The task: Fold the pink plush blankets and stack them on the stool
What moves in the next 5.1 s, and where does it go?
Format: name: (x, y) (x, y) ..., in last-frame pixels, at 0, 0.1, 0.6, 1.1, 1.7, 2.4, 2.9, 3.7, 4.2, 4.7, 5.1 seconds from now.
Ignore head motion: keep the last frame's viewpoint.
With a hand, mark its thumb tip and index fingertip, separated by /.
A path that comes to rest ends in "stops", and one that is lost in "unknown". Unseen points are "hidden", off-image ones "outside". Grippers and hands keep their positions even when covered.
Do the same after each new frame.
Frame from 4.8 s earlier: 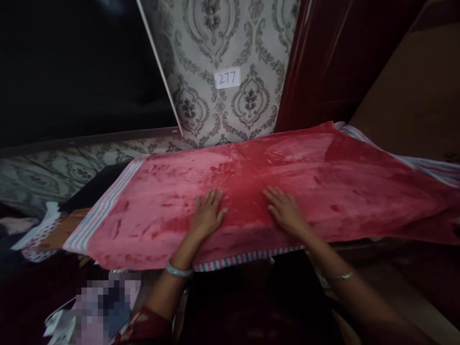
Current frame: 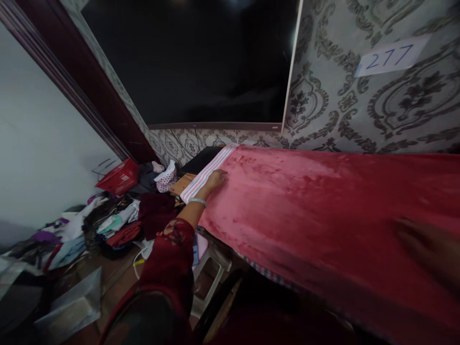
pink plush blanket: (374, 216) (371, 214) (363, 210) (368, 211) (371, 211) (367, 212) (368, 210) (369, 214) (368, 216) (376, 223) (383, 225)
left hand: (224, 178)/(227, 174) (230, 179)/(234, 176) (233, 180)/(235, 180) (231, 173)/(233, 176) (227, 169)/(230, 171) (225, 178)/(226, 180) (223, 174)/(220, 174) (222, 171)/(223, 168) (236, 174)/(238, 176) (232, 162)/(231, 165) (231, 159)/(229, 162)
right hand: (388, 226)/(381, 219) (374, 218)/(367, 212) (347, 205)/(344, 204) (352, 201)/(346, 204) (360, 198)/(353, 201) (364, 205)/(357, 205) (362, 207)/(354, 206) (362, 206)/(354, 205) (363, 203)/(352, 202) (405, 207)/(394, 201) (400, 224)/(404, 206)

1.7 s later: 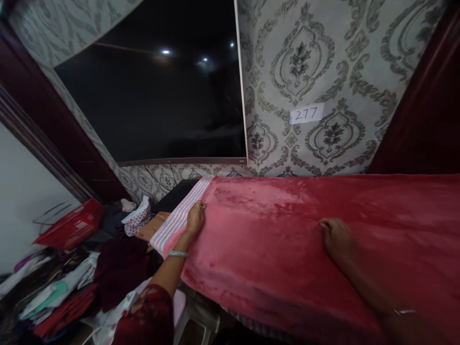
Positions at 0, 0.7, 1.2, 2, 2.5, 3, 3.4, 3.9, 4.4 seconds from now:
pink plush blanket: (331, 235) (329, 236) (329, 234) (331, 238) (331, 240) (337, 247) (344, 248) (348, 251) (351, 251)
left hand: (203, 206)/(206, 208) (203, 215)/(204, 217) (200, 211)/(198, 210) (199, 208)/(200, 204) (213, 209)/(215, 211) (207, 199)/(207, 201) (205, 197)/(204, 199) (205, 195)/(205, 199) (206, 203)/(201, 208)
right hand: (321, 223)/(318, 226) (326, 228)/(322, 229) (325, 231)/(320, 230) (325, 230)/(320, 229) (324, 227)/(317, 227) (354, 227)/(346, 222) (357, 243)/(354, 224) (362, 236)/(357, 239) (392, 224)/(384, 226)

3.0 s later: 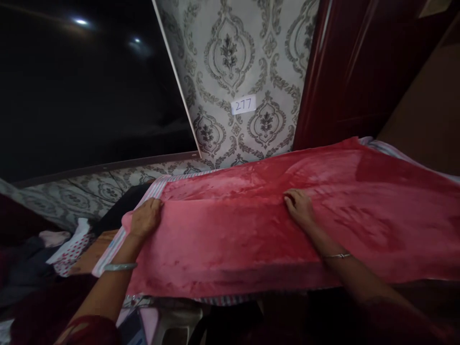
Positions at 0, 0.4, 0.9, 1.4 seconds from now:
left hand: (160, 205)/(161, 208) (156, 204)/(157, 207) (156, 202)/(156, 206) (158, 210)/(153, 217)
right hand: (286, 197)/(281, 194) (290, 208)/(287, 195) (292, 202)/(290, 205) (305, 188)/(302, 191)

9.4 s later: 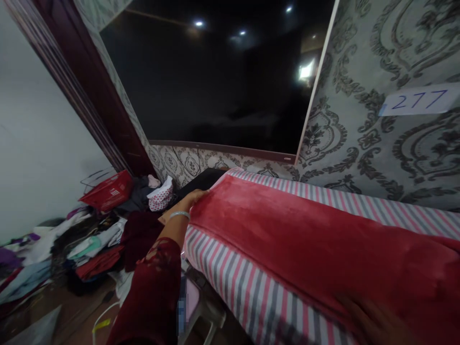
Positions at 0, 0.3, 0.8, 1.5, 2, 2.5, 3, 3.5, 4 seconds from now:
pink plush blanket: (381, 278) (376, 267) (375, 263) (389, 276) (405, 282) (358, 253) (360, 252) (365, 251) (374, 254)

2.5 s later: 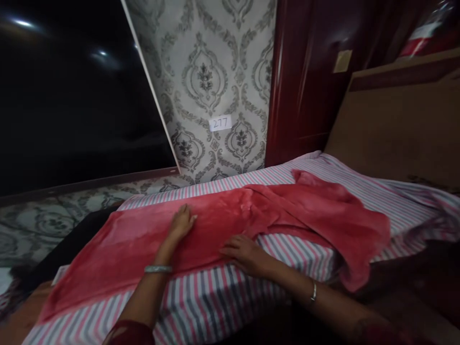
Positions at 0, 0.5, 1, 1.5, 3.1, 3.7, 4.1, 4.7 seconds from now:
pink plush blanket: (234, 220) (230, 219) (234, 217) (235, 216) (237, 218) (234, 216) (231, 216) (224, 217)
left hand: (192, 216)/(189, 209) (203, 216)/(201, 210) (202, 214)/(201, 208) (202, 214)/(200, 208) (200, 218)/(198, 212) (196, 223)/(193, 214) (198, 220)/(195, 212) (200, 218)/(197, 210)

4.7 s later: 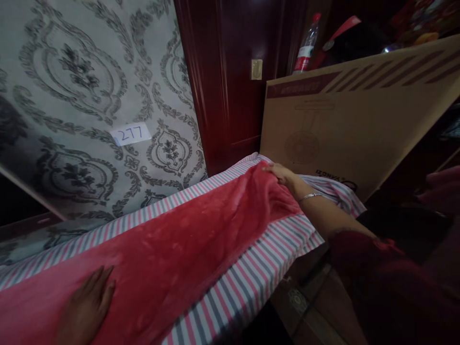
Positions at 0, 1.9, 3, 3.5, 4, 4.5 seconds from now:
pink plush blanket: (158, 264) (161, 274) (162, 267) stops
left hand: (110, 286)/(111, 269) (111, 284)/(112, 269) (111, 286)/(112, 269) (114, 283)/(116, 264) (115, 281)/(117, 258) (113, 279)/(114, 264)

